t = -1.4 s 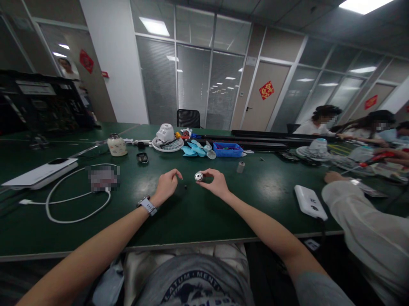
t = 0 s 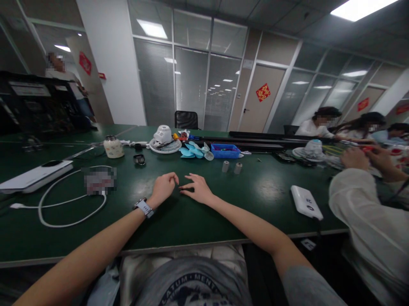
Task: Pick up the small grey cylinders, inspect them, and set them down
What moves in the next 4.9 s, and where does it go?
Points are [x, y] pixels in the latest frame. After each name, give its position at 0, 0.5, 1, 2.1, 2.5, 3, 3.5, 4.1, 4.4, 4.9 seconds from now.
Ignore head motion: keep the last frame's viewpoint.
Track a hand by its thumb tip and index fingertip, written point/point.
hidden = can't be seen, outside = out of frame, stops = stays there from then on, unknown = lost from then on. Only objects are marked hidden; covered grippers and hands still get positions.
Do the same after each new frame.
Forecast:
small grey cylinder: [238, 168] [238, 168] hidden [241, 163] [191, 178] [190, 184] [195, 179] [197, 177] [196, 177] [240, 157]
tiny black cap: [181, 188] [193, 179] [225, 159] hidden hidden hidden hidden hidden hidden hidden
left hand: [172, 180]/[178, 184] [173, 180]/[178, 184] [173, 181]/[178, 185] [174, 181]/[179, 186] [184, 177]/[186, 171] [188, 179]/[186, 171] [184, 185]/[183, 178] [172, 178]/[178, 181] stops
right hand: [182, 192]/[180, 189] [198, 179]/[193, 177] [226, 160]/[224, 158] [235, 164]/[241, 162] [189, 186]/[191, 177] [186, 192]/[188, 184] [192, 182]/[195, 177] [195, 175]/[195, 176] [195, 182]/[194, 171] [233, 158]/[237, 155]

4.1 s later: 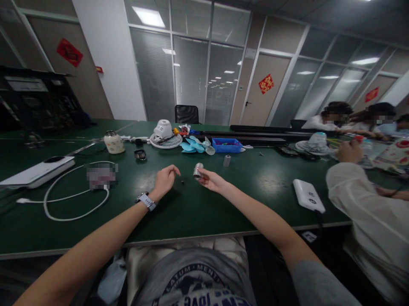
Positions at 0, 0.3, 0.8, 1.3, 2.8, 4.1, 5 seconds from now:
small grey cylinder: [227, 161] [227, 161] [227, 161] [227, 161] [227, 161] [229, 160] [194, 176]
small grey cylinder: [198, 171] [198, 171] [241, 151] [239, 159] hidden hidden [238, 160]
tiny black cap: [183, 182] [183, 182] [183, 182] [183, 182] [238, 154] hidden hidden
left hand: [173, 173]/[179, 175] [173, 173]/[178, 177] [173, 174]/[178, 178] [173, 175]/[178, 179] [173, 175]/[179, 179] [173, 176]/[179, 180] [190, 176]/[188, 165]
right hand: [196, 169]/[196, 171] [197, 176]/[196, 166] [234, 152]/[239, 149] [236, 161]/[244, 153] [238, 153]/[237, 153] [226, 158]/[229, 158] [191, 181]/[192, 174]

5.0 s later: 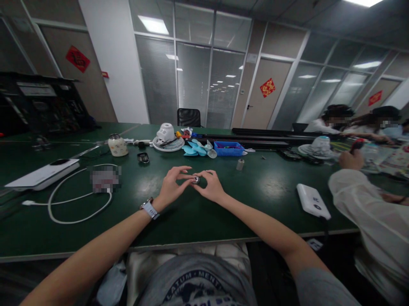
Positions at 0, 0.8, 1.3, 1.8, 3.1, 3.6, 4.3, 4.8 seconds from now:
small grey cylinder: [196, 179] [208, 170] [205, 170] [221, 158] [228, 163] stops
left hand: [193, 179]/[191, 169] [181, 176]/[179, 165] [172, 175]/[177, 169] [172, 176]/[177, 170] [173, 176]/[180, 176] [174, 177]/[180, 179] stops
right hand: [193, 185]/[194, 178] [212, 163]/[209, 169] [200, 175]/[205, 171] [217, 161]/[220, 155] [189, 188]/[184, 181] [226, 162]/[227, 156] [229, 161]/[231, 155] [237, 162]/[242, 158]

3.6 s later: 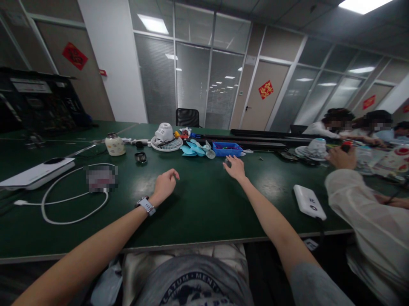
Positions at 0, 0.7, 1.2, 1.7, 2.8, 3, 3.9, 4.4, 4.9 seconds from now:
small grey cylinder: hidden hidden [241, 163] [194, 178] [202, 170] [205, 170] [243, 158] [241, 162] [239, 165]
left hand: [172, 177]/[178, 179] [173, 177]/[178, 180] [173, 178]/[178, 181] [189, 178]/[183, 161] [185, 182]/[180, 170] [182, 176]/[179, 168] [182, 176]/[180, 171] [178, 173]/[176, 167] [177, 172]/[174, 166]
right hand: [224, 163]/[226, 156] [228, 162]/[230, 156] [236, 162]/[240, 159] [190, 186]/[191, 173] [203, 167]/[202, 168] [207, 162]/[201, 168] [237, 158]/[242, 153] [231, 160]/[238, 151] [178, 196]/[175, 188]

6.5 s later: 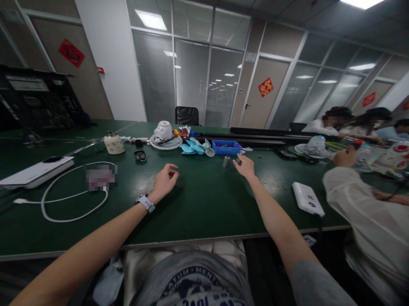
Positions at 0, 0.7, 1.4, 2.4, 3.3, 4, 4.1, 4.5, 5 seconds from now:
small grey cylinder: [226, 162] [226, 162] [226, 162] [226, 162] [218, 165] [192, 178] [192, 178] [197, 174] [198, 173]
left hand: [178, 173]/[177, 168] [178, 173]/[177, 168] [179, 173]/[178, 169] [179, 174]/[178, 170] [184, 174]/[181, 169] [192, 180]/[191, 173] [189, 176]/[188, 173] [186, 182]/[182, 175] [185, 174]/[180, 168]
right hand: [234, 161]/[237, 154] [236, 162]/[238, 155] [240, 158]/[239, 155] [239, 158]/[240, 156] [215, 166]/[217, 162] [190, 185]/[190, 176] [189, 184]/[190, 176] [193, 178]/[195, 173] [201, 166]/[196, 172]

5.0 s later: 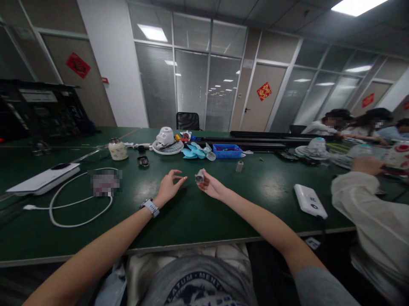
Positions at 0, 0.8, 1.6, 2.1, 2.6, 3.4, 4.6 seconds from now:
small grey cylinder: [200, 177] [205, 179] [201, 183] [225, 164] [228, 165] stops
right hand: [202, 170]/[198, 175] [205, 173]/[198, 181] [202, 175]/[199, 182] [218, 165]/[222, 162] [223, 166]/[227, 160] [183, 198]/[178, 189] [224, 168]/[226, 159]

